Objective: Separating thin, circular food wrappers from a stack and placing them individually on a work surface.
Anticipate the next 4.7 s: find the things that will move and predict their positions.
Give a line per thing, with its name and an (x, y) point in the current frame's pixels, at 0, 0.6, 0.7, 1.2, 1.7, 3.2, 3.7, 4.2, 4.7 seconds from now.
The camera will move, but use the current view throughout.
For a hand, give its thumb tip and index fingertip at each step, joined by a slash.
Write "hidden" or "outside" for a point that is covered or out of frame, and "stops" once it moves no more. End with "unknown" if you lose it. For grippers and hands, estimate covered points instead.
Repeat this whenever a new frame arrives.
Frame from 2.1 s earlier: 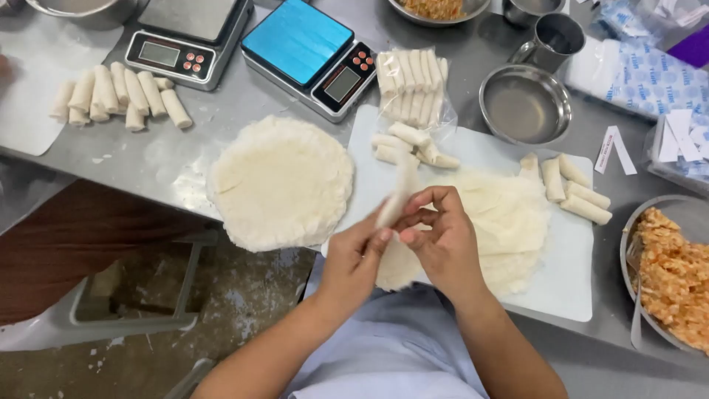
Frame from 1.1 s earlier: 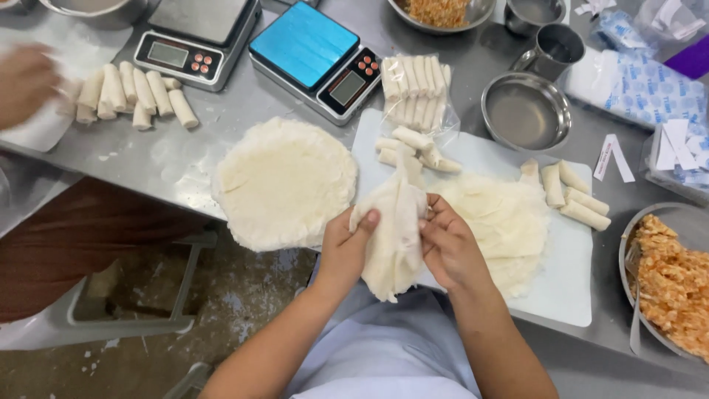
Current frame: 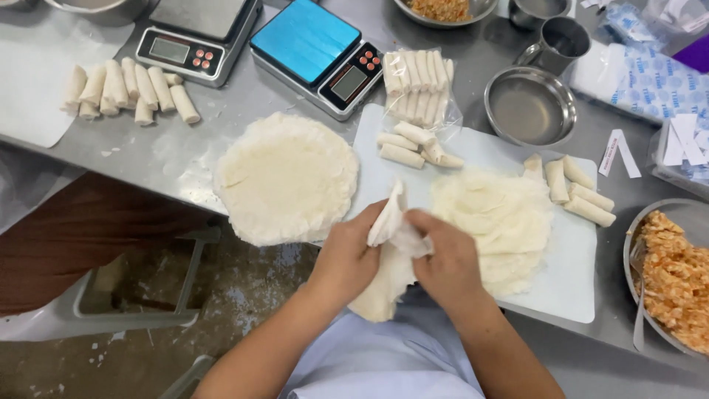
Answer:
small stack of round wrappers: (385, 255) (402, 239) (399, 232) (406, 233) (304, 190) (295, 191) stops
thin round wrapper: hidden (466, 214) (477, 214) (476, 230) (582, 232) (415, 251) (419, 244) stops
left hand: (374, 234)/(389, 200) (371, 228)/(384, 212) (367, 224)/(378, 214) (372, 224)/(383, 220) (281, 187)/(257, 152) (406, 243)/(400, 214) (373, 214)/(387, 215) (398, 224)/(393, 221) (412, 239)/(392, 215)
right hand: (420, 233)/(410, 221) (444, 206)/(454, 211) (467, 210)/(472, 221) (483, 220)/(485, 233) (604, 210)/(613, 199) (408, 232)/(424, 224) (440, 214)/(450, 219) (427, 227)/(431, 219) (423, 235)/(439, 230)

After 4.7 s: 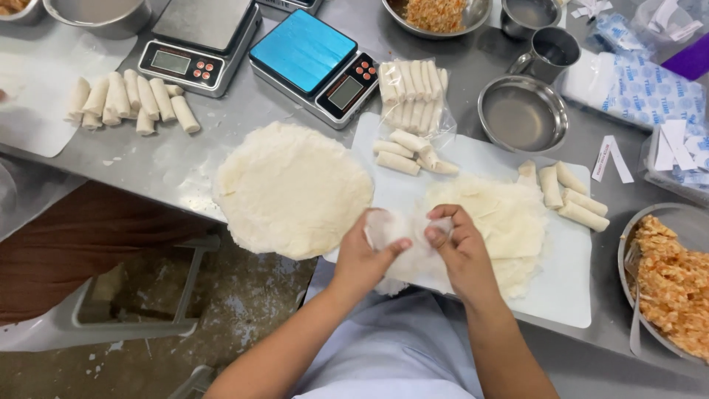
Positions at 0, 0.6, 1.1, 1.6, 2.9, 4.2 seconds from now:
small stack of round wrappers: (298, 192) (298, 192) (298, 192) (298, 192) (373, 216) (367, 271)
thin round wrapper: (419, 249) (426, 242) (483, 241) (503, 223) hidden hidden
thin round wrapper: hidden (389, 238) (341, 219) (326, 232) (487, 235) (487, 235)
left hand: (410, 241)/(390, 216) (364, 215)/(375, 222) (298, 195)/(293, 202) (320, 218)/(320, 190) (349, 244)/(342, 225) (350, 265)/(360, 238)
right hand: (421, 236)/(437, 232) (443, 229)/(450, 227) (506, 219)/(508, 221) (554, 217)/(563, 170) (367, 241)/(381, 218) (387, 233)/(396, 223)

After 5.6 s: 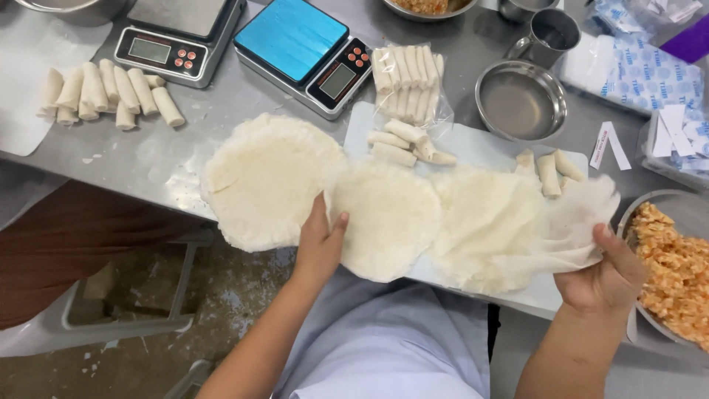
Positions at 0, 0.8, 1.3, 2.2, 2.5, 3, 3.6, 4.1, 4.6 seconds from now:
small stack of round wrappers: (384, 218) (407, 214) (384, 219) (387, 222) (370, 243) (373, 261) (372, 276) (378, 287) (378, 286)
thin round wrapper: (559, 231) (489, 229) stops
left hand: (344, 213)/(332, 183) (359, 260)/(322, 207) (335, 250)/(329, 233) (348, 259)/(342, 232) (350, 256)/(328, 227) (343, 253)/(337, 225) (354, 267)/(341, 231) (366, 270)/(360, 242) (365, 275)/(375, 240)
right hand: (599, 228)/(589, 185) (449, 227)/(445, 215) (349, 262)/(357, 248) (371, 249)/(379, 254) (387, 230)/(386, 221) (362, 251)/(357, 249) (374, 240)/(383, 229) (378, 256)/(395, 248) (400, 234)/(405, 231)

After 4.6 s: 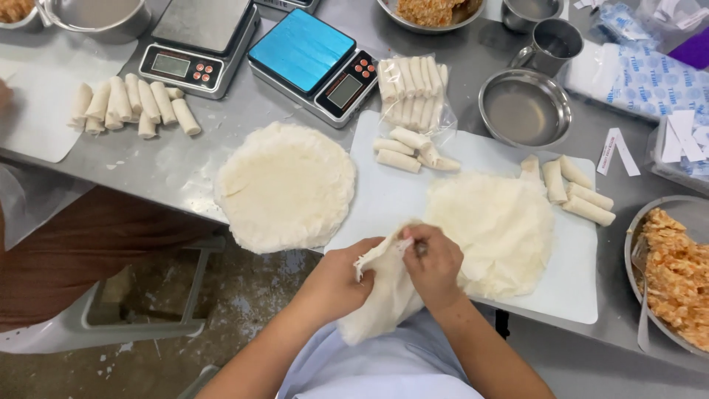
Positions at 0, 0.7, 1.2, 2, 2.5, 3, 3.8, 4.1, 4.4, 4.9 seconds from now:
small stack of round wrappers: (382, 288) (384, 291) (387, 290) (404, 288) (419, 280) (388, 228) (396, 224) (401, 224) (391, 242) (383, 261)
thin round wrapper: hidden (414, 270) (434, 246) (451, 241) (529, 247) (564, 235) (493, 229) stops
left hand: (369, 277)/(380, 244) (387, 271)/(395, 261) (391, 277)/(400, 279) (402, 277)/(414, 270) (391, 272)/(408, 252) (335, 234)/(327, 221) (362, 264)/(354, 241) (368, 270)/(364, 250) (356, 261)/(344, 235) (342, 259)/(351, 263)
right hand: (404, 238)/(410, 235) (424, 223)/(424, 240) (445, 228)/(425, 217) (415, 246)/(436, 230) (579, 211)/(597, 230) (627, 216)/(607, 173) (371, 258)/(368, 262) (362, 263)/(378, 254) (362, 258)/(362, 264) (390, 234)/(403, 246)

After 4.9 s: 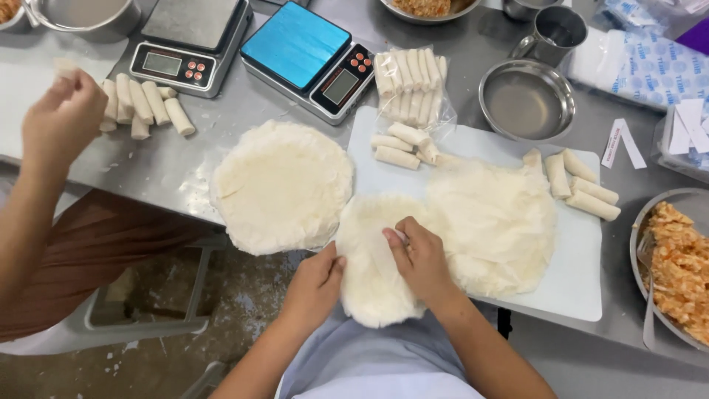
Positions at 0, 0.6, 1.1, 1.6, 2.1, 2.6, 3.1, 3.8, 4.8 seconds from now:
small stack of round wrappers: (382, 260) (388, 278) (398, 277) (412, 277) (417, 240) (387, 219) (384, 215) (384, 240) (389, 272)
thin round wrapper: hidden (408, 254) (436, 249) (453, 256) (546, 254) (491, 229) stops
left hand: (340, 259)/(350, 263) (362, 259)/(368, 266) (376, 266)/(390, 256) (390, 268)/(406, 261) (363, 227)/(372, 222) (339, 251)/(344, 233) (378, 272)/(367, 248) (360, 264)/(347, 236) (365, 261)/(378, 249)
right hand: (389, 233)/(402, 245) (393, 248)/(406, 250) (431, 221)/(433, 232) (471, 213)/(455, 222) (600, 227)/(618, 241) (562, 196)/(609, 180) (381, 262)/(378, 269) (374, 251)/(368, 253) (394, 255)/(401, 250)

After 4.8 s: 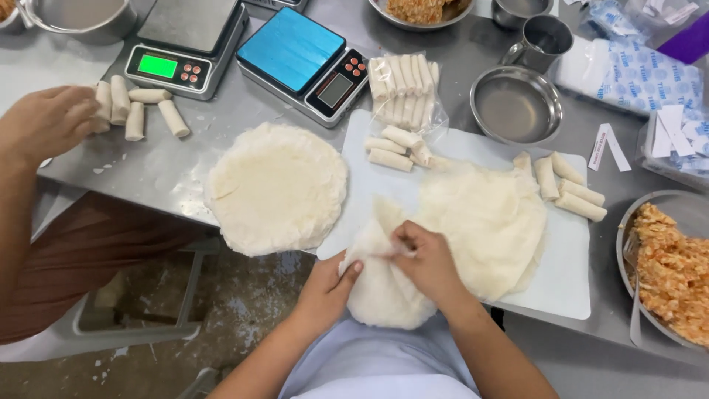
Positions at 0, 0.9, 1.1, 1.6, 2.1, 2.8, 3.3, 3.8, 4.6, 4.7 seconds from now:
small stack of round wrappers: (385, 272) (387, 291) (397, 293) (417, 271) (393, 228) (391, 222) (390, 226) (390, 254) (381, 266) (389, 270)
thin round wrapper: (388, 246) (424, 268) (438, 260) (498, 257) (588, 260) (486, 232) stops
left hand: (361, 260)/(374, 249) (382, 264)/(400, 262) (388, 270)/(411, 257) (390, 261)/(407, 249) (355, 217)/(359, 206) (359, 267)/(354, 247) (361, 272)/(360, 248) (358, 269)/(369, 238) (348, 249)/(357, 241) (364, 248)/(374, 251)
right hand: (390, 255)/(397, 250) (413, 245)/(425, 231) (459, 224)/(467, 241) (521, 228)/(545, 239) (664, 251)/(645, 206) (369, 267)/(368, 266) (392, 245)/(395, 239) (381, 257)/(384, 256) (392, 243)/(401, 231) (374, 252)/(393, 231)

